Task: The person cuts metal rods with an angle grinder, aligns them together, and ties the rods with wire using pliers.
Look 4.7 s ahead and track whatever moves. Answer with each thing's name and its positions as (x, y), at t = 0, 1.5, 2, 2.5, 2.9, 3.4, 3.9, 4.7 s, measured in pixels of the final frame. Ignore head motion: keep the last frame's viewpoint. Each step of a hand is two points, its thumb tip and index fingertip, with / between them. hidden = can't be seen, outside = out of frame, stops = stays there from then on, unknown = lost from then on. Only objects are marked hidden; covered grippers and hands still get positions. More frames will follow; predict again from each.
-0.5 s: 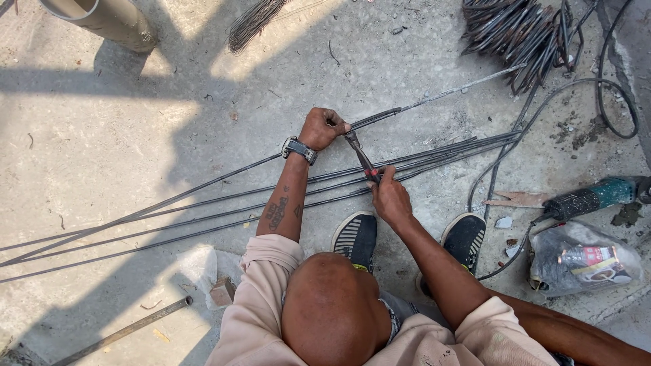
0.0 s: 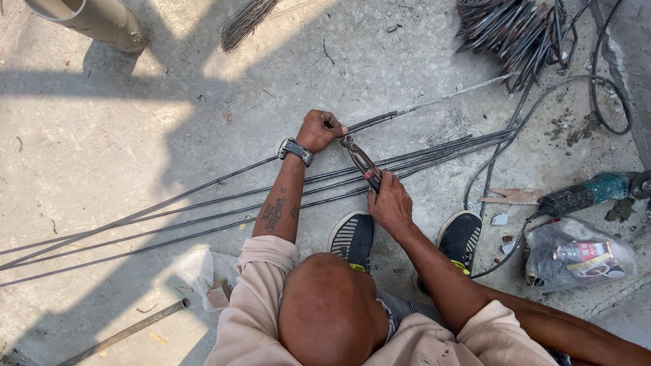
metal pliers with red-marked handles: (363, 164) (358, 171) (363, 178) (366, 182) (363, 183) (419, 174) (478, 191) (481, 196)
long spliced steel rod: (274, 159) (276, 158) (278, 162) (280, 167) (282, 165) (276, 168) (288, 164) hidden
bunch of long steel rods: (312, 190) (312, 190) (312, 190) (312, 190) (312, 190) (312, 190) (312, 190) (295, 185)
left hand: (346, 131)/(338, 131) (345, 132)/(337, 135) (345, 134)/(338, 137) (346, 138)/(341, 140) (345, 138)/(340, 139) (341, 141)/(338, 137) (349, 147)/(345, 139) (319, 194)/(312, 164)
right hand: (370, 193)/(383, 178) (360, 190)/(352, 193) (378, 178)/(354, 194) (381, 179)/(359, 195) (362, 191)/(361, 190) (427, 199)/(421, 191) (497, 211)/(495, 197) (468, 146)/(468, 126)

